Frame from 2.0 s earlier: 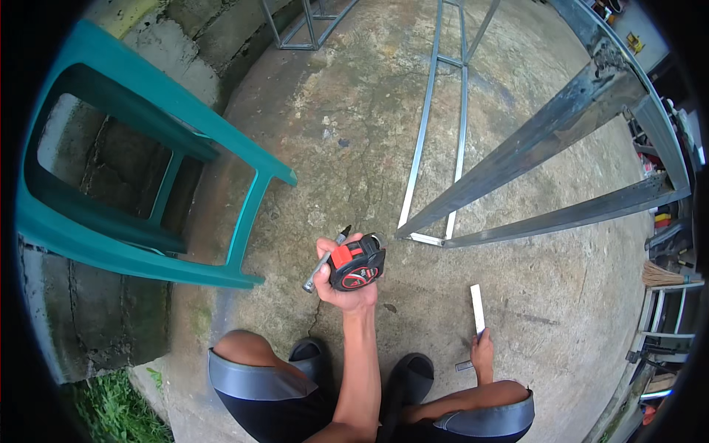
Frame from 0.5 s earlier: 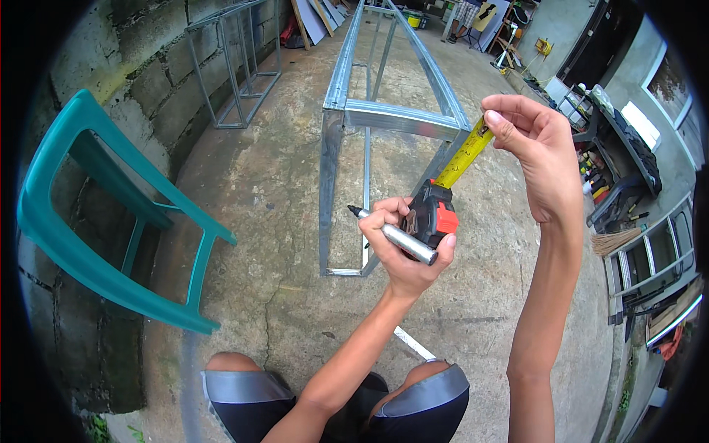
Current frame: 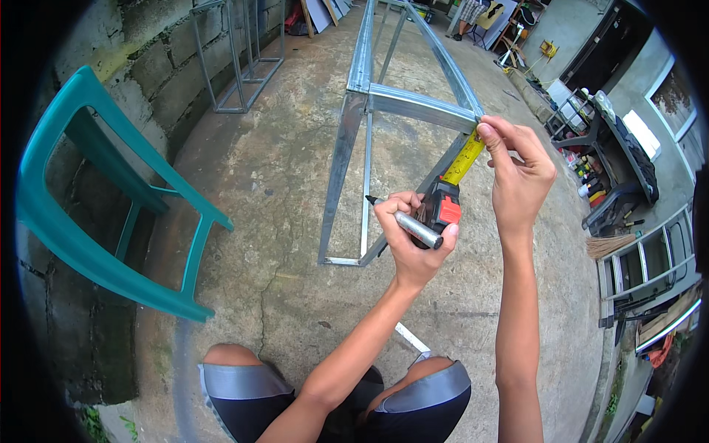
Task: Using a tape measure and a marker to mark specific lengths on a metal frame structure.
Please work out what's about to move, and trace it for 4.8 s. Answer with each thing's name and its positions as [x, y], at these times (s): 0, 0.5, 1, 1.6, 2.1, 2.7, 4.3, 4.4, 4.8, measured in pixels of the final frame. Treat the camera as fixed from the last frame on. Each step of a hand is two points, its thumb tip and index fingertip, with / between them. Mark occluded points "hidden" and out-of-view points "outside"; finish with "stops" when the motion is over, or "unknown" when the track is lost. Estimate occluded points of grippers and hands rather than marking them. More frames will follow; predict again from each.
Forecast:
black and red tape measure with yellow blade: [440, 207] [437, 208] [428, 214] [407, 209] [413, 213] [406, 220] [365, 278] stops
silver marker pen: [408, 223] [404, 224] [396, 229] [372, 220] [379, 222] [376, 242] [351, 289] stops
left hand: [454, 226]/[406, 206] [449, 227]/[402, 205] [440, 233]/[395, 213] [412, 226]/[370, 200] [417, 230]/[377, 202] [412, 234]/[369, 222] [367, 291]/[353, 288] [367, 291]/[353, 288] [365, 283]/[350, 287]
right hand: [482, 132]/[485, 120] [459, 197]/[454, 191] [450, 153]/[461, 155] [444, 134]/[429, 137] [442, 143]/[428, 148] [436, 154]/[411, 178] [462, 140]/[429, 164] stops

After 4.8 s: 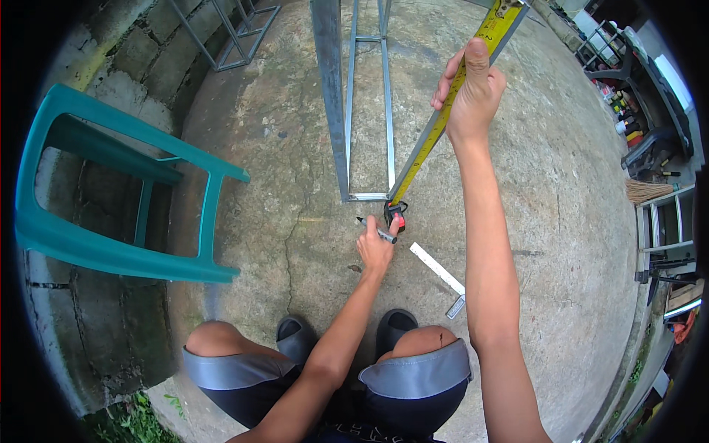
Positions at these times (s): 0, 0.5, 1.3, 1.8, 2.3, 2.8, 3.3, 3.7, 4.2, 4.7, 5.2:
black and red tape measure with yellow blade: [394, 216] [409, 226] [421, 218] [434, 221] [461, 32] [464, 32] [460, 32] [439, 202] [449, 31] [463, 201] [468, 202]
silver marker pen: [378, 230] [334, 160] [431, 129] [468, 128] [470, 129] [466, 139] [475, 131] [430, 37] [398, 1] outside outside
left hand: [397, 220]/[381, 226] [325, 137]/[337, 91] [481, 104]/[456, 54] [490, 104]/[470, 61] [495, 108]/[467, 62] [488, 114]/[459, 71] [500, 107]/[471, 60] [483, 20]/outside outside outside outside
right hand: [486, 41]/[453, 72] [456, 39]/[439, 81] [450, 33]/[425, 66] [445, 46]/[431, 76] [448, 52]/[432, 83] [452, 51]/[434, 80] [447, 51]/[430, 76] [448, 44]/[428, 82] [431, 38]/[427, 64] [426, 45]/[445, 59] [429, 29]/[450, 41]

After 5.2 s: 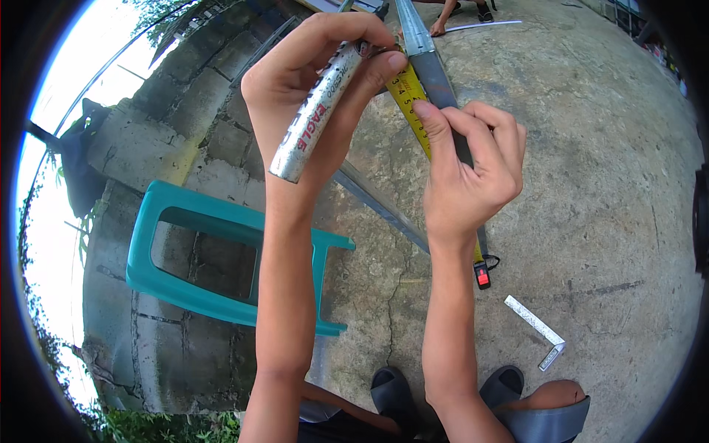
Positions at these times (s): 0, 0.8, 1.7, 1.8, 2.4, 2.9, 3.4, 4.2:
black and red tape measure with yellow blade: [482, 275] [496, 273] [503, 271] [507, 270] [504, 268] [502, 262] [503, 259] [508, 265]
silver marker pen: [318, 109] [303, 85] [325, 111] [330, 107] [306, 136] [361, 177] [380, 175] [389, 174]
left hand: [402, 62]/[389, 35] [381, 45]/[365, 21] [400, 70]/[396, 53] [406, 72]/[402, 51] [376, 62]/[356, 29] [401, 117]/[371, 97] [424, 113]/[394, 91] [444, 97]/[411, 91]
right hand: [421, 109]/[445, 112] [426, 112]/[441, 105] [436, 128]/[453, 125] [446, 114]/[474, 109] [419, 98]/[440, 91] [406, 103]/[436, 91] [421, 101]/[450, 92] [427, 101]/[451, 93]

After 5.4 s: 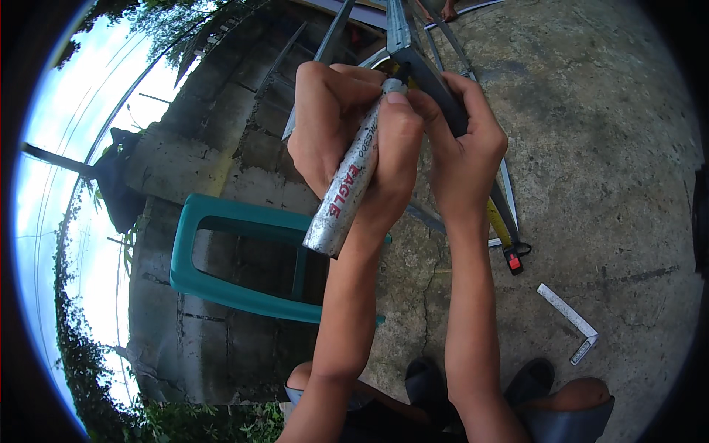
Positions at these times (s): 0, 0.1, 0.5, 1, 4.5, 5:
black and red tape measure with yellow blade: [513, 260] [515, 261] [511, 264] [435, 274] [461, 283] [419, 295]
silver marker pen: [354, 169] [354, 164] [315, 161] [397, 121] [415, 112] [451, 87]
left hand: [394, 95]/[366, 98] [388, 100]/[362, 100] [374, 97]/[344, 77] [394, 71]/[383, 44] [419, 77]/[398, 54] [424, 75]/[423, 49]

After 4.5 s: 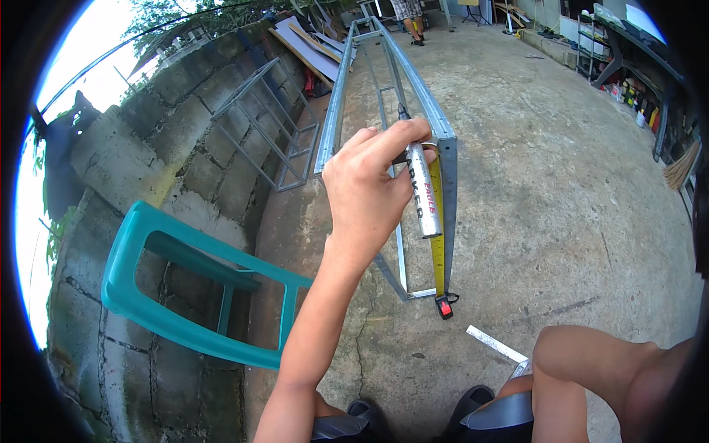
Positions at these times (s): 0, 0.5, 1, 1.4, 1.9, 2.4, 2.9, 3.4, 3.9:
black and red tape measure with yellow blade: [444, 307] [399, 324] [409, 320] [419, 310] [438, 300] [448, 293] [449, 296] [454, 295] [457, 292]
silver marker pen: [420, 179] [454, 169] [467, 171] [452, 162] [435, 174] [402, 181] [420, 192] [402, 201] [410, 246]
left hand: [427, 155]/[424, 135] [433, 155]/[445, 138] [445, 152]/[457, 139] [441, 138]/[440, 116] [442, 134]/[439, 121] [440, 137]/[429, 116] [439, 151]/[437, 133] [445, 157]/[429, 127] [425, 261]/[407, 180]

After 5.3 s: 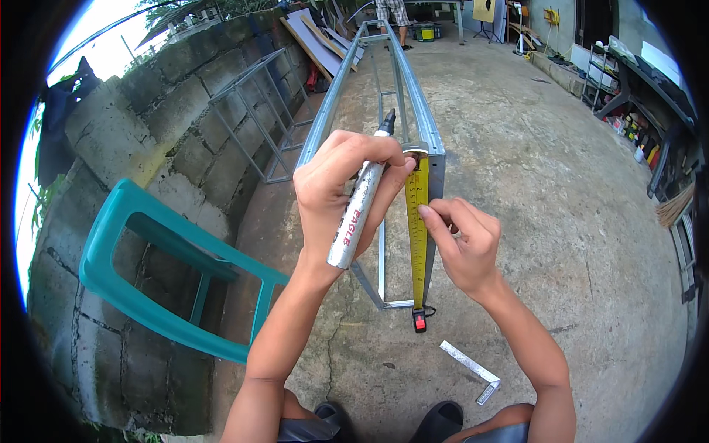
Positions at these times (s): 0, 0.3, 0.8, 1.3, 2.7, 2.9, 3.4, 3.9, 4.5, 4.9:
black and red tape measure with yellow blade: [420, 320] [422, 314] [424, 314] [426, 312] [428, 303] [423, 310] [425, 317] [420, 322] [425, 319] [439, 303]
silver marker pen: [361, 194] [371, 188] [369, 187] [371, 189] [383, 242] [366, 221] [379, 198] [408, 208] [370, 261] [408, 266]
left hand: [405, 170]/[396, 162] [412, 157]/[405, 147] [418, 151]/[409, 137] [423, 153]/[414, 137] [419, 244]/[409, 189] [416, 205]/[403, 167] [413, 174]/[413, 164] [426, 193]/[434, 171] [432, 245]/[412, 204] [441, 248]/[411, 215]
right hand: [426, 212]/[431, 213] [429, 205]/[432, 206] [430, 200]/[436, 207] [430, 191]/[443, 178] [425, 194]/[428, 180] [423, 201]/[429, 184] [423, 206]/[430, 190] [432, 208]/[434, 191] [421, 201]/[428, 186] [413, 202]/[428, 183]

